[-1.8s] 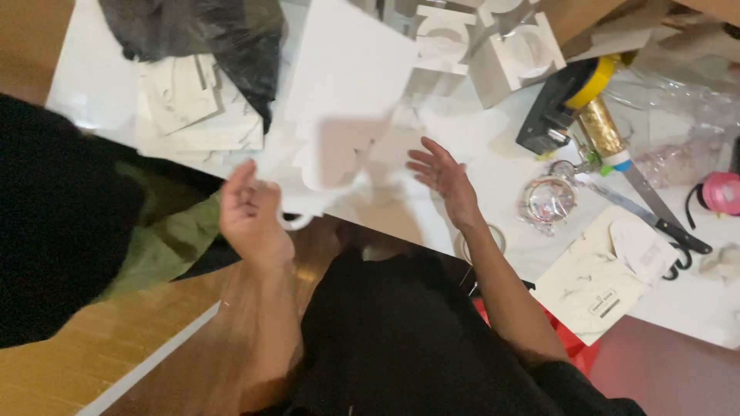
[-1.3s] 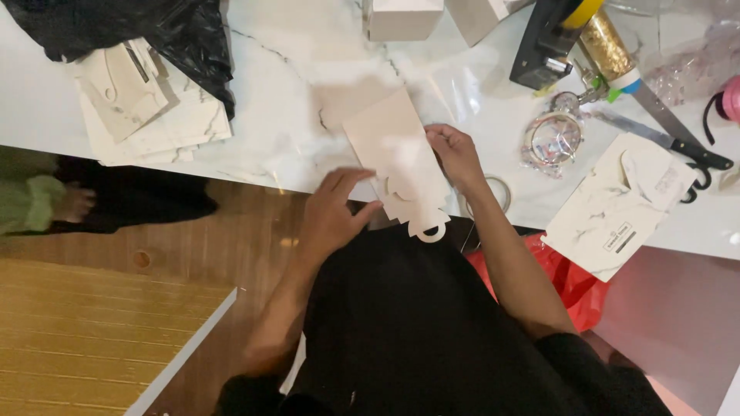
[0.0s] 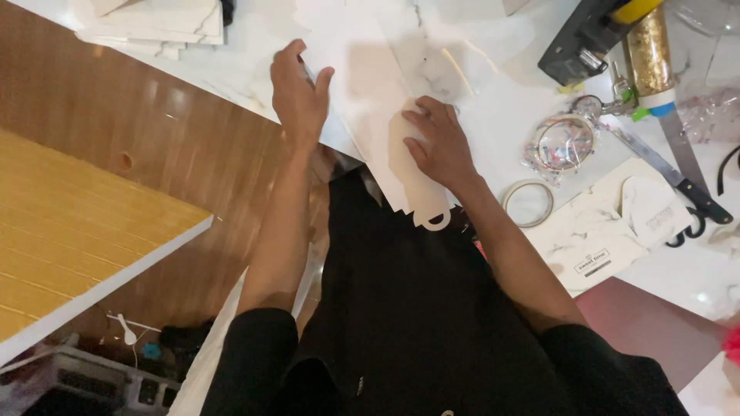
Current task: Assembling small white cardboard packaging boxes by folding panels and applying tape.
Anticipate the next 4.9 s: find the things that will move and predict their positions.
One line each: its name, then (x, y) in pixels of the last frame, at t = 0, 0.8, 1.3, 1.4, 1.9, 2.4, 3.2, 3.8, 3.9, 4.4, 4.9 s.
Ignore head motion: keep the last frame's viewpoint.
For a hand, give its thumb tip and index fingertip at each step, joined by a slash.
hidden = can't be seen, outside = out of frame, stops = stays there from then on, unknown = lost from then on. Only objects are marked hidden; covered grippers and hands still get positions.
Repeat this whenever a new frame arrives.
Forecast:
white cardboard box blank with clear plastic flaps: (368, 98) (360, 75) (352, 74) (353, 73) (354, 73) (379, 79) (380, 82) (380, 84) (379, 84) (377, 92) (380, 80)
left hand: (330, 70)/(302, 44) (369, 157)/(359, 143) (364, 138)/(316, 102) (362, 137)/(319, 100) (377, 137)/(321, 98) (345, 164)/(351, 162) (366, 164)/(362, 158) (372, 165)/(357, 130) (375, 164)/(359, 131) (394, 166)/(369, 133) (417, 173)/(372, 125)
right hand: (408, 144)/(406, 116) (437, 151)/(412, 128) (397, 125)/(404, 79) (402, 125)/(404, 84) (393, 130)/(403, 82) (417, 150)/(403, 144) (377, 168)/(367, 136) (381, 167)/(380, 129) (387, 162)/(380, 128) (397, 158)/(383, 131) (414, 169)/(431, 132)

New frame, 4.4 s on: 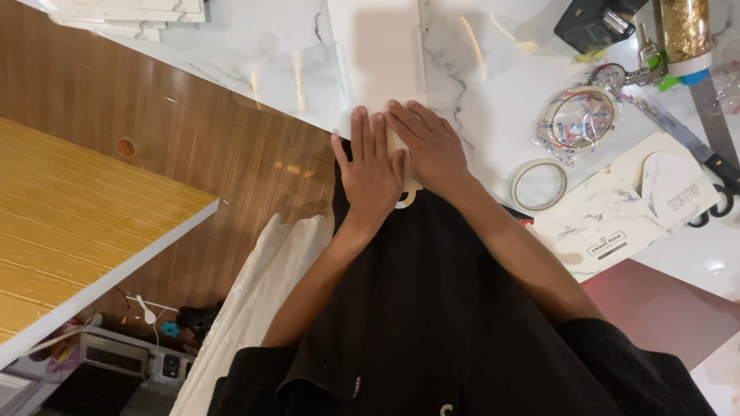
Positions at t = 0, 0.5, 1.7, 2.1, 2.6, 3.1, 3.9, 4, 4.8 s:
white cardboard box blank with clear plastic flaps: (382, 69) (385, 56) (390, 54) (386, 69) (383, 70) (393, 74) (392, 76) (390, 83) (397, 102)
left hand: (402, 149)/(375, 114) (427, 156)/(378, 106) (398, 175)/(381, 115) (390, 185)/(387, 166) (388, 180)/(378, 173) (392, 155)/(378, 133) (337, 153)/(331, 146) (314, 152)/(310, 148) (386, 133)/(349, 97)
right hand: (405, 141)/(389, 112) (423, 152)/(441, 111) (441, 133)/(429, 109) (441, 175)/(426, 140) (435, 173)/(427, 163) (418, 161)/(415, 132) (417, 186)/(419, 159) (420, 191)/(423, 166) (396, 144)/(389, 92)

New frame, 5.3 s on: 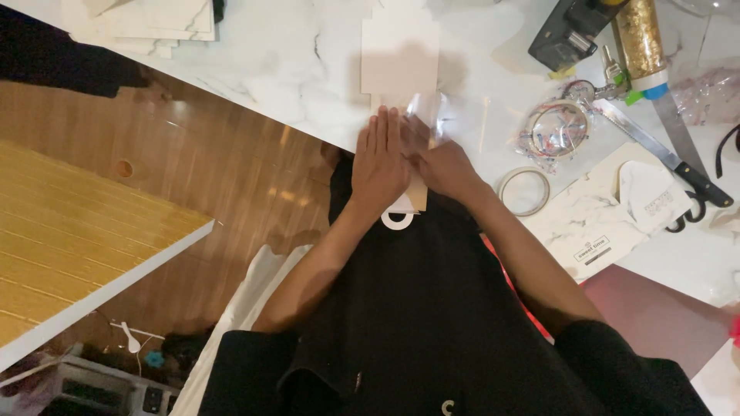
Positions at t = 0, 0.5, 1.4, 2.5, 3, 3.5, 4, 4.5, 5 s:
white cardboard box blank with clear plastic flaps: (399, 110) (395, 100) (397, 113) (395, 114) (414, 121) (420, 104) (361, 106) stops
left hand: (401, 148)/(389, 108) (384, 129)/(379, 102) (385, 151)/(378, 124) (385, 158)/(372, 122) (349, 152)/(343, 123) (343, 146)/(343, 137) (365, 152)/(373, 175) (381, 166)/(375, 170) (369, 165)/(378, 142)
right hand: (413, 159)/(400, 122) (481, 149)/(472, 144) (431, 130)/(434, 115) (401, 143)/(425, 87) (457, 113)/(452, 98) (397, 119)/(370, 114) (416, 156)/(404, 153) (393, 176)/(397, 154) (396, 181)/(399, 163)

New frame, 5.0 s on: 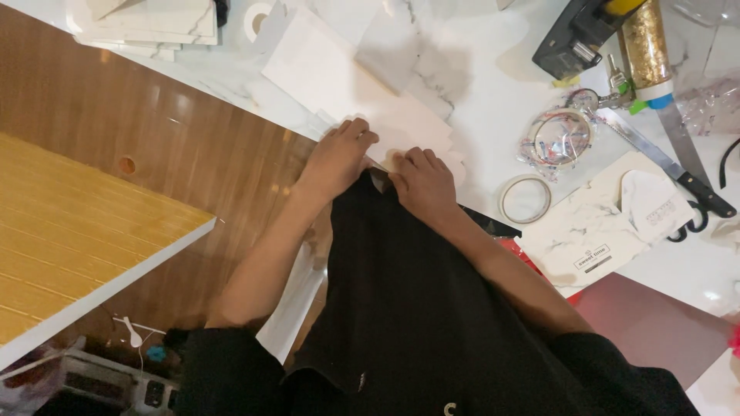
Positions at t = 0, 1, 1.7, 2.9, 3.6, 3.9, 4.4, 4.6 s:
white cardboard box blank with clear plastic flaps: (361, 102) (358, 93) (353, 90) (359, 98) (358, 93) (372, 92) (374, 94) (379, 91)
left hand: (366, 160)/(376, 137) (375, 138)/(390, 74) (377, 139)/(382, 81) (374, 144)/(404, 89) (374, 143)/(403, 104) (390, 168)/(408, 145) (406, 183)/(393, 175) (394, 179)/(384, 175)
right hand: (392, 177)/(396, 159) (414, 128)/(434, 89) (403, 122)/(420, 89) (413, 115)/(414, 104) (434, 149)/(431, 128) (441, 136)/(439, 121) (453, 169)/(438, 155) (439, 171)/(431, 158)

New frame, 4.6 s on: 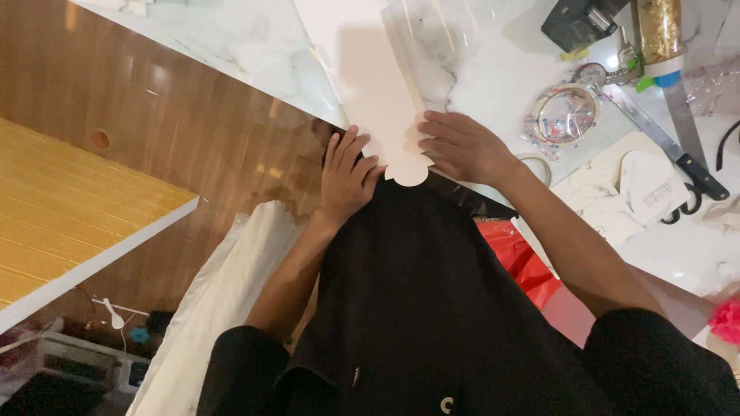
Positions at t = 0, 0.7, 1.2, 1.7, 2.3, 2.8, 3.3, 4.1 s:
white cardboard box blank with clear plastic flaps: (370, 72) (362, 61) (363, 54) (378, 57) (382, 85) (385, 82) (360, 84) (398, 100)
left hand: (385, 166)/(374, 162) (386, 140)/(373, 105) (387, 145)/(387, 130) (323, 120)/(309, 97) (336, 149)/(280, 124) (339, 108)/(301, 82) (300, 99)/(283, 75) (351, 157)/(314, 37)
right hand: (431, 159)/(423, 145) (414, 137)/(407, 110) (410, 127)/(407, 121) (392, 167)/(395, 132) (453, 38)/outside (426, 72)/(441, 33) (421, 96)/outside (443, 110)/(463, 31)

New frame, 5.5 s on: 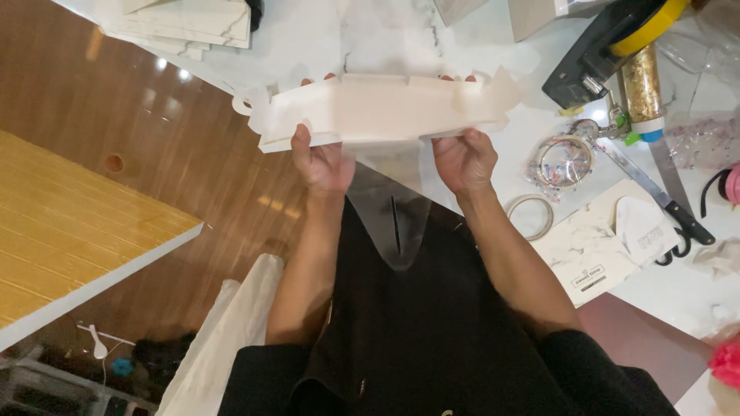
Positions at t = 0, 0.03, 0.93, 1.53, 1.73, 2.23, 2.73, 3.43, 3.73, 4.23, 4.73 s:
white cardboard box blank with clear plastic flaps: (382, 110) (382, 110) (400, 140) (393, 138) (390, 138) (387, 137) (379, 118) (357, 152) (349, 156) (350, 160) (348, 153)
left hand: (303, 127)/(307, 82) (304, 126)/(307, 81) (391, 170)/(359, 99) (396, 181)/(351, 91) (390, 179)/(345, 93) (400, 175)/(369, 117) (369, 109)/(364, 103) (341, 150)/(340, 149) (328, 159)/(327, 159) (333, 157)/(330, 156) (321, 173)/(318, 174)
right hand: (465, 133)/(470, 77) (468, 132)/(472, 77) (420, 169)/(458, 85) (418, 177)/(431, 96) (417, 177)/(422, 98) (412, 176)/(414, 101) (389, 175)/(416, 103) (373, 176)/(376, 147) (364, 195)/(375, 118) (369, 185)/(353, 120) (445, 108)/(475, 80)

